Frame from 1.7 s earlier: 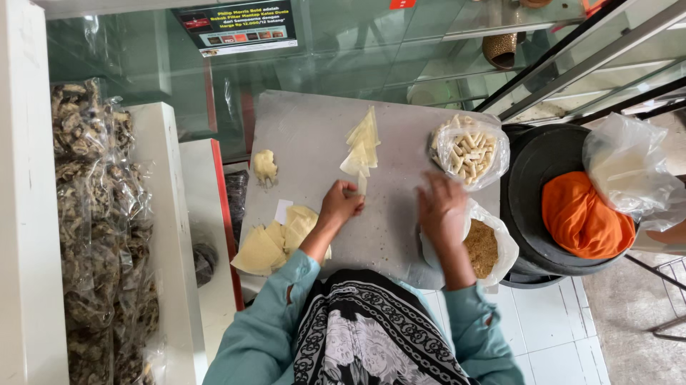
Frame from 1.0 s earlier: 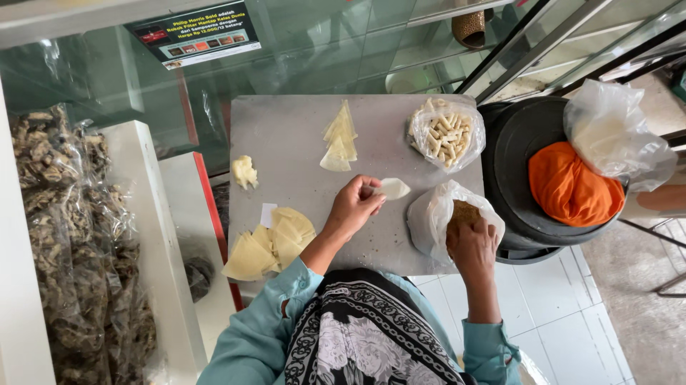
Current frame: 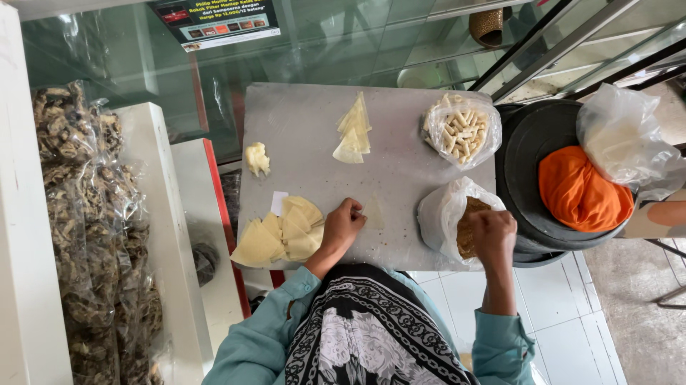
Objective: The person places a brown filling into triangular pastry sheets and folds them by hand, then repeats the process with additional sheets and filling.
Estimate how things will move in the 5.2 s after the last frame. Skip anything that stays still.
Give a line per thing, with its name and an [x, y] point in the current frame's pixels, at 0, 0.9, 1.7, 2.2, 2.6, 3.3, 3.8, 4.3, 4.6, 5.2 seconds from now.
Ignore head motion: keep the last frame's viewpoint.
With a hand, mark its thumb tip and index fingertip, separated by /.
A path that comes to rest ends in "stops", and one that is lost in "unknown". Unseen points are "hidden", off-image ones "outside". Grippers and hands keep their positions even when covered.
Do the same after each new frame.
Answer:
left hand: [364, 217]/[358, 209] [357, 209]/[354, 205] [359, 209]/[357, 206] [360, 211]/[359, 206] [363, 212]/[361, 206] [364, 226]/[364, 211] [361, 209]/[361, 206] [363, 203]/[361, 201] [362, 211]/[362, 207] [364, 210]/[363, 205]
right hand: [473, 214]/[476, 214] [373, 216]/[372, 210] [382, 222]/[383, 216] [383, 219]/[378, 210] [373, 216]/[372, 210] [374, 223]/[368, 210] [373, 210]/[371, 204] [369, 214]/[368, 209] [373, 208]/[370, 205] [375, 211]/[371, 206]

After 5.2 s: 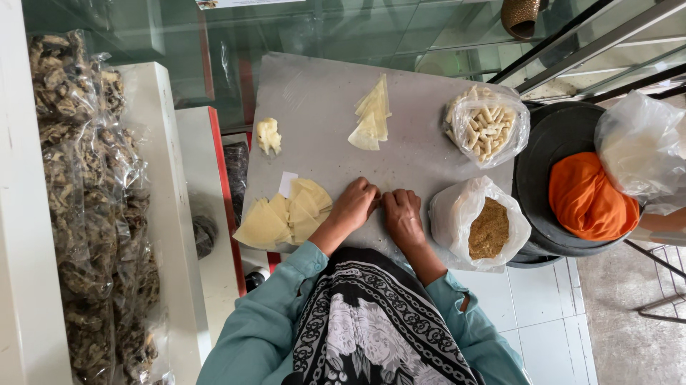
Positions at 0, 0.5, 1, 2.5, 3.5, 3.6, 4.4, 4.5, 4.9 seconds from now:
triangular pastry sheet: hidden hidden hidden hidden [397, 145] [408, 144] [379, 195] stops
left hand: [376, 202]/[375, 197] [375, 195]/[374, 194] [376, 192]/[376, 190] [357, 147]/[348, 144] [366, 149]/[362, 150] [364, 160]/[362, 163] [370, 197]/[366, 188] stops
right hand: [387, 205]/[384, 199] [388, 203]/[383, 195] [389, 203]/[384, 193] [378, 195]/[382, 179] [407, 146]/[411, 143] [406, 156]/[407, 151] [465, 237]/[468, 226] [465, 239]/[466, 229] [467, 237]/[468, 231]

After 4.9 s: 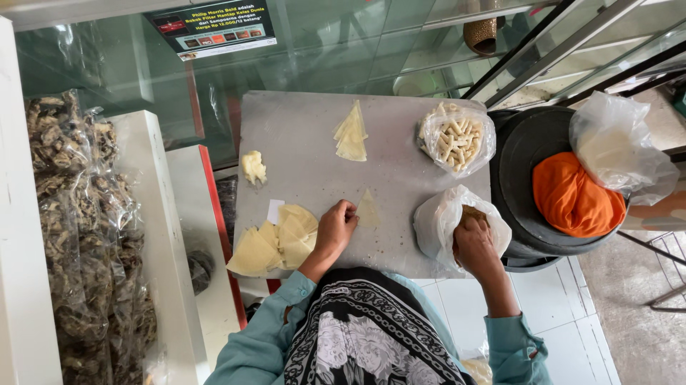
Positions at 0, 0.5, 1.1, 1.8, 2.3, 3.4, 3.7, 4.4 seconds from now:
right hand: [457, 242]/[458, 237] [442, 226]/[441, 224] [368, 221]/[363, 216] [380, 220]/[379, 213] [379, 225]/[376, 220] [367, 222]/[369, 213] [366, 231]/[365, 217] [371, 221]/[367, 214]

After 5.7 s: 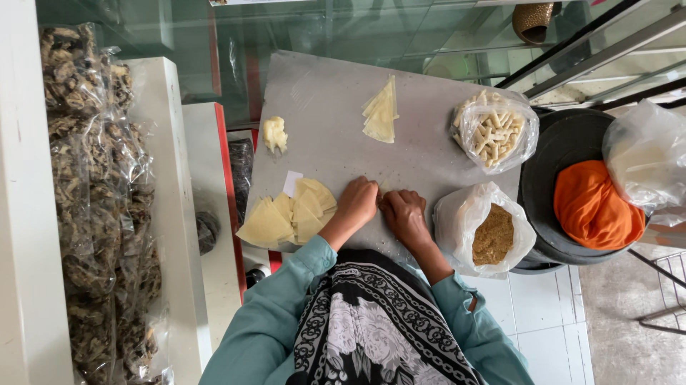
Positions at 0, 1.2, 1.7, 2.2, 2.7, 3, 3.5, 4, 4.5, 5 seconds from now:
triangular pastry sheet: [382, 194] [381, 190] [379, 181] [378, 175] [385, 178] [391, 173] hidden hidden hidden hidden
triangular pastry sheet: hidden hidden hidden hidden hidden hidden [381, 125] [384, 112] [433, 142] [386, 207]
left hand: [372, 194]/[374, 194] [377, 192]/[374, 191] [372, 178]/[369, 178] [363, 170]/[361, 168] [368, 147]/[364, 141] [372, 140]/[364, 132] [374, 136]/[367, 132] [378, 122]/[378, 122] [377, 127]/[376, 121] [382, 207]/[373, 199]
right hand: [384, 204]/[385, 202] [390, 199]/[386, 191] [373, 194]/[388, 163] [371, 186]/[387, 155] [387, 186]/[389, 174] [397, 179]/[396, 171] [479, 176]/[480, 169] [395, 131]/[398, 125] [430, 164]/[431, 163] [486, 236]/[490, 228]

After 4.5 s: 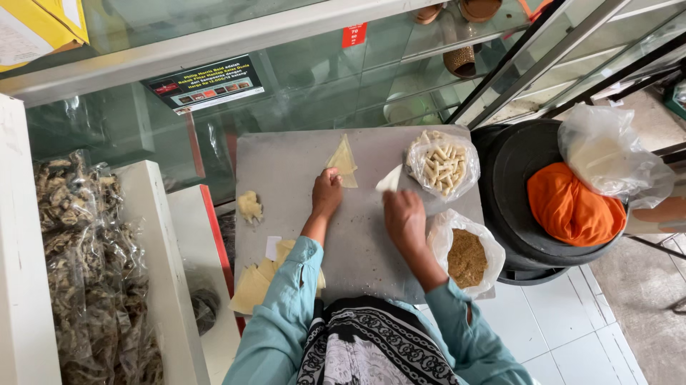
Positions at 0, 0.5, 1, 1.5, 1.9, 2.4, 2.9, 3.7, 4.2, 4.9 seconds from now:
triangular pastry sheet: [390, 180] [364, 248] stops
left hand: [338, 176]/[337, 170] [357, 251]/[347, 245] [358, 255]/[351, 253] [355, 256]/[349, 252] [349, 252]/[346, 248] [349, 255]/[346, 248] [352, 258]/[351, 251] stops
right hand: [388, 202]/[389, 201] [456, 258]/[457, 249] [446, 270]/[446, 265] [452, 248]/[452, 248] [360, 259]/[362, 256] [361, 258]/[365, 255] [378, 266]/[378, 258] [377, 266]/[375, 262] [381, 268]/[377, 262] [372, 263]/[366, 255]

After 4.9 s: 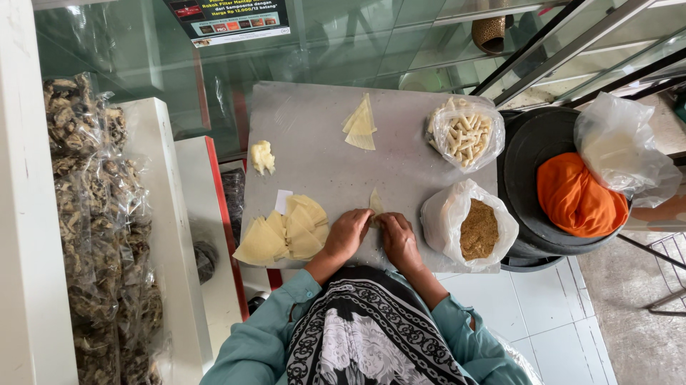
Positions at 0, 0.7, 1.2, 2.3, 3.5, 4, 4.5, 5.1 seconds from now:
triangular pastry sheet: [376, 207] [376, 209] [374, 210] [371, 208] [370, 203] [363, 187] [366, 185] [374, 190]
left hand: [367, 223]/[372, 212] [368, 228]/[372, 220] [370, 227]/[371, 217] [368, 214]/[364, 211] [363, 208]/[364, 202] [352, 194]/[354, 187] [347, 175]/[346, 170] [357, 139]/[349, 137]
right hand: [385, 227]/[381, 218] [381, 234]/[377, 222] [381, 224]/[377, 218] [374, 218]/[375, 215] [379, 209]/[374, 202] [363, 202]/[370, 177] [358, 202]/[371, 175] [382, 193]/[383, 187]

